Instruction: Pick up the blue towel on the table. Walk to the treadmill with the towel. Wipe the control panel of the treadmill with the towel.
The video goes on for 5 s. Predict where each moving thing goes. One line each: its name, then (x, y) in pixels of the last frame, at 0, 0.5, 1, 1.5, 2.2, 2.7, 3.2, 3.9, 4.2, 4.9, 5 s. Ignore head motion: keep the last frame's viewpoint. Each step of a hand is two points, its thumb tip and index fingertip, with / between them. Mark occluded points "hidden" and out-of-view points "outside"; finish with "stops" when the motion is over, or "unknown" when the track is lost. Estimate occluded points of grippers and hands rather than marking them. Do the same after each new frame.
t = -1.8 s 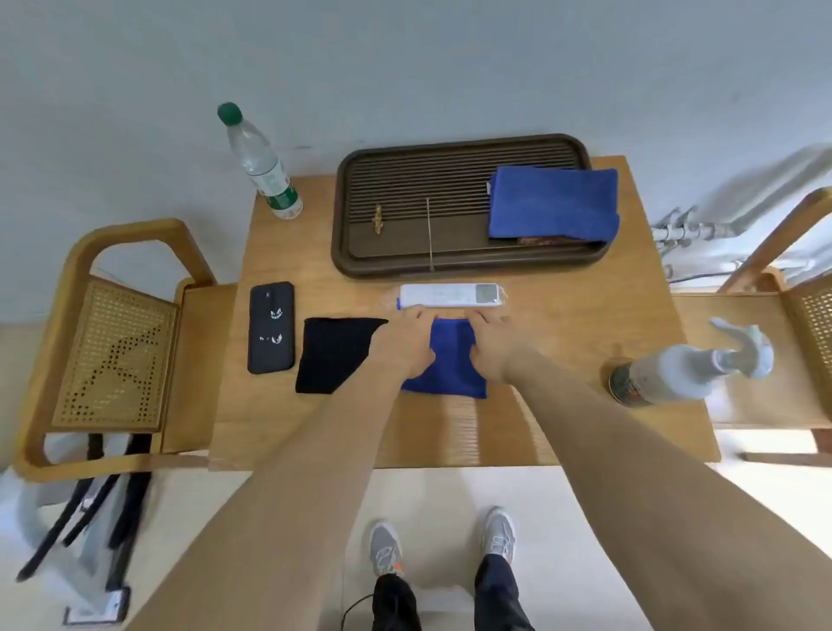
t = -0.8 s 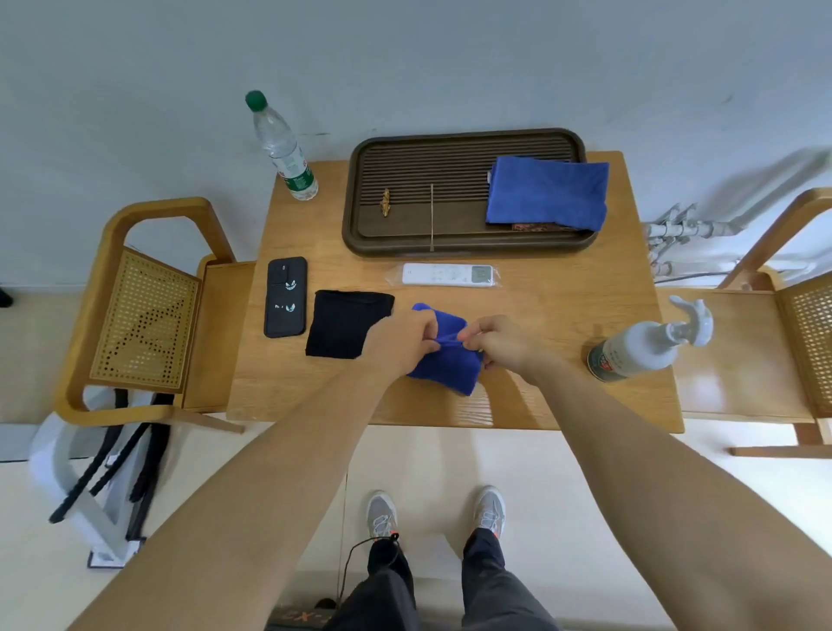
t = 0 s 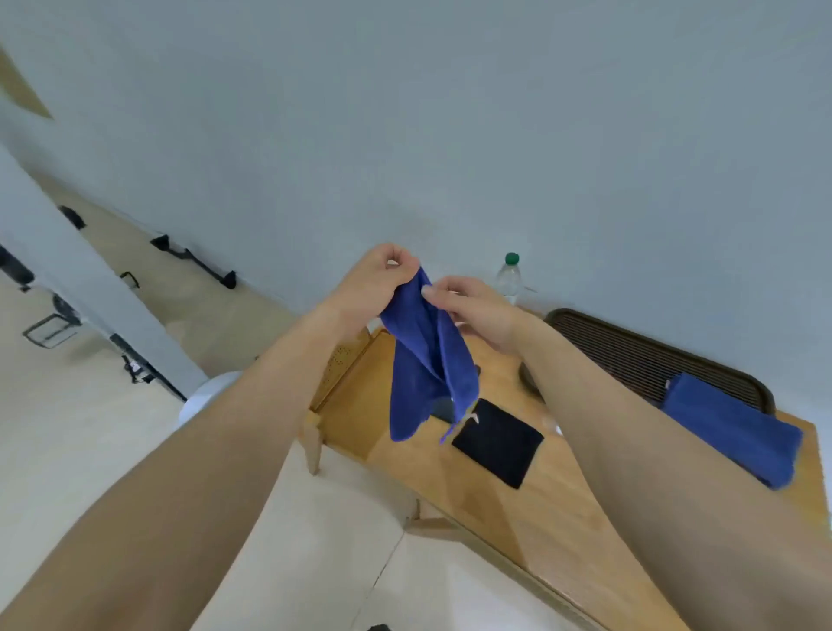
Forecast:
small blue towel: (426, 354) (140, 382) outside outside hidden hidden hidden hidden hidden hidden hidden
left hand: (415, 264)/(411, 274) (76, 319)/(75, 330) outside outside unknown
right hand: (423, 302)/(427, 311) (217, 359)/(210, 366) outside outside unknown

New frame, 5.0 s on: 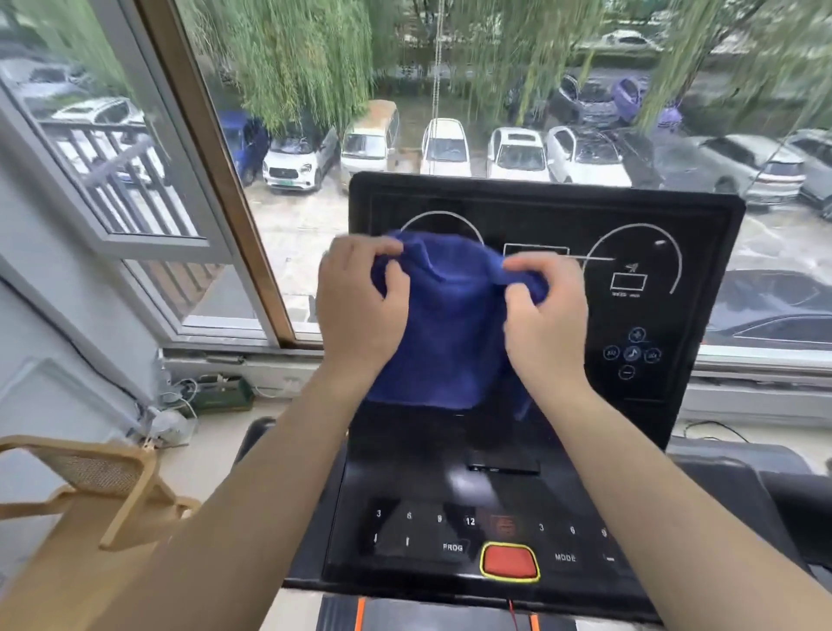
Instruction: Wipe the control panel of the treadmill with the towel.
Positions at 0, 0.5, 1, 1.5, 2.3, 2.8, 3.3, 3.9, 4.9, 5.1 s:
small blue towel: (449, 323) (421, 270) (423, 263) (433, 243) (534, 286) (537, 237) (526, 273) (610, 337) (467, 303) (373, 277)
left hand: (386, 265)/(395, 250) (412, 285)/(395, 241) (417, 276)/(399, 232) (428, 251)/(400, 203) (520, 301)/(514, 250) (524, 244)/(509, 191) (518, 283)/(507, 235) (591, 344)/(603, 300) (457, 315)/(449, 274) (372, 288)/(352, 248)
right hand: (520, 292)/(505, 268) (432, 286)/(443, 236) (437, 279)/(446, 228) (448, 254)/(464, 199) (534, 306)/(563, 256) (546, 250)/(580, 194) (536, 288)/(555, 235) (605, 350)/(638, 305) (475, 310)/(493, 260) (386, 285)/(391, 234)

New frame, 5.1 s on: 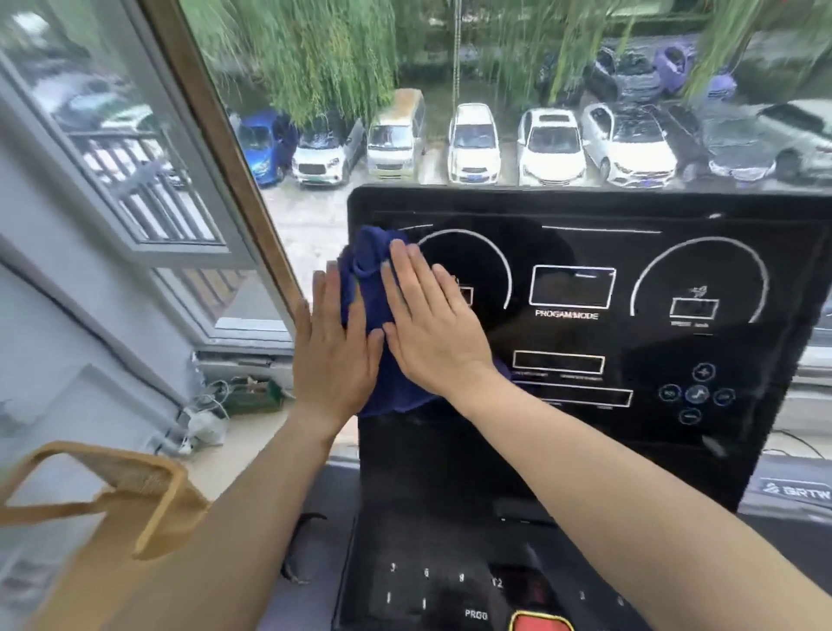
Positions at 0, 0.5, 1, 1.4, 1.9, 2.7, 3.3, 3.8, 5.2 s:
small blue towel: (374, 306) (573, 230) (762, 311) (520, 292) (404, 378) (688, 399) (439, 374) (446, 455) (406, 484)
left hand: (375, 318)/(351, 273) (565, 241)/(536, 175) (743, 327)/(771, 261) (509, 309)/(504, 252) (407, 391)/(382, 348) (672, 407)/(696, 357) (436, 380)/(420, 333) (415, 455)/(420, 437) (386, 450)/(392, 446)
right hand: (390, 315)/(393, 257) (589, 239)/(620, 168) (751, 326)/(813, 273) (524, 301)/(548, 239) (416, 387)/(406, 339) (683, 405)/(713, 358) (451, 376)/(446, 326) (474, 457)/(459, 438) (436, 456)/(433, 459)

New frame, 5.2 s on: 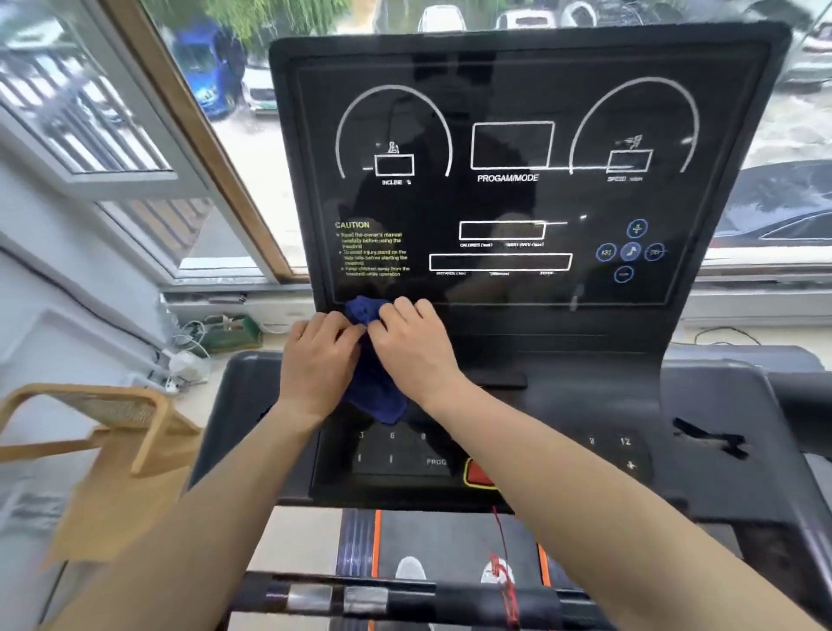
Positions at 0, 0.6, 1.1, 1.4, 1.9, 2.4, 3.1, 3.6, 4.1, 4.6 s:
small blue towel: (369, 362) (605, 351) (611, 390) (602, 425) (628, 429) (623, 424) (376, 420) (377, 384) (368, 368) (462, 384)
left hand: (349, 334)/(354, 331) (556, 344)/(569, 333) (606, 437)/(608, 399) (583, 468)/(590, 440) (614, 476)/(628, 437) (605, 471)/(624, 432) (369, 470)/(376, 432) (369, 438)/(374, 398) (366, 413)/(362, 366) (444, 424)/(465, 378)
right hand: (394, 332)/(393, 338) (649, 365)/(645, 333) (617, 435)/(619, 400) (599, 475)/(605, 430) (629, 485)/(641, 440) (617, 481)/(637, 435) (379, 471)/(388, 419) (381, 433)/(392, 384) (380, 413)/(380, 361) (476, 427)/(477, 376)

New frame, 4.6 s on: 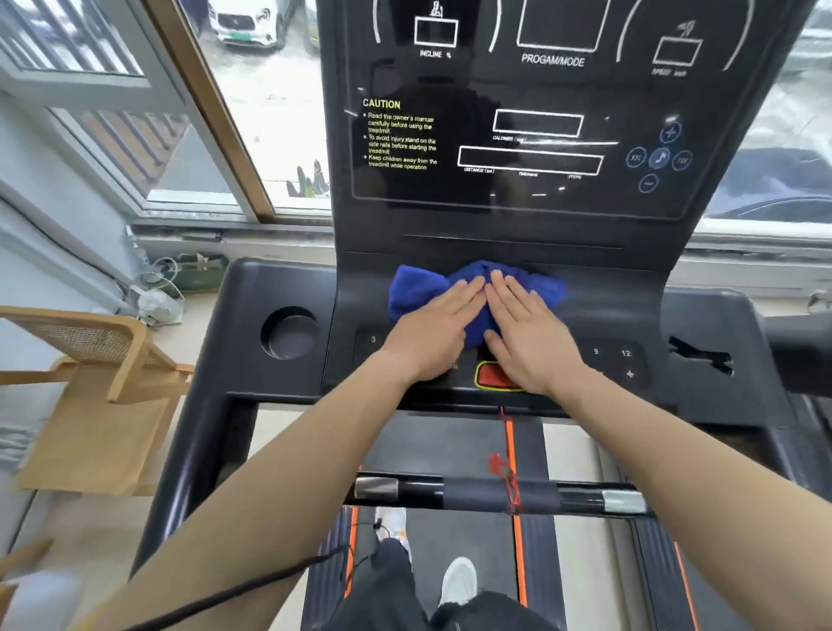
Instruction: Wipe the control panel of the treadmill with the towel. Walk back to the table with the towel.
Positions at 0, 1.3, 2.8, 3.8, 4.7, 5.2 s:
small blue towel: (478, 291) (397, 355) (488, 293) (597, 389) (534, 582) outside
left hand: (458, 329)/(481, 286) (389, 397)/(391, 363) (463, 320)/(486, 288) (570, 403)/(602, 372) (552, 503)/(568, 510) outside
right hand: (490, 332)/(491, 286) (407, 385)/(407, 340) (515, 326)/(496, 288) (616, 414)/(604, 382) (543, 548)/(537, 536) (452, 619)/(445, 623)

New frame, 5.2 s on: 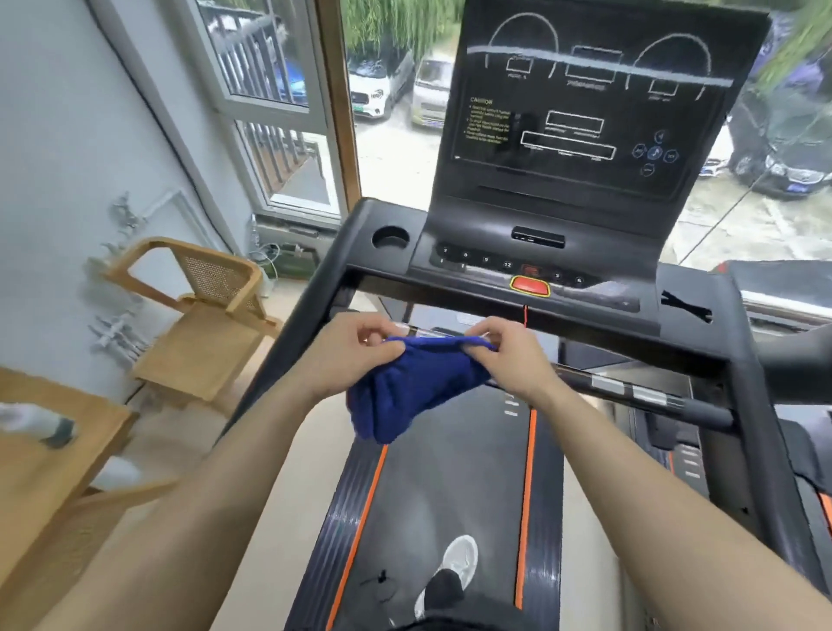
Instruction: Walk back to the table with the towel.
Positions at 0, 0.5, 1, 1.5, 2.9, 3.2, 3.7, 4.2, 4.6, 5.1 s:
small blue towel: (410, 379) (310, 477) outside outside hidden hidden hidden outside outside outside
left hand: (398, 347)/(403, 348) (258, 525)/(253, 538) outside unknown
right hand: (471, 346)/(466, 347) (324, 415)/(342, 399) (153, 607)/(176, 608) outside unknown

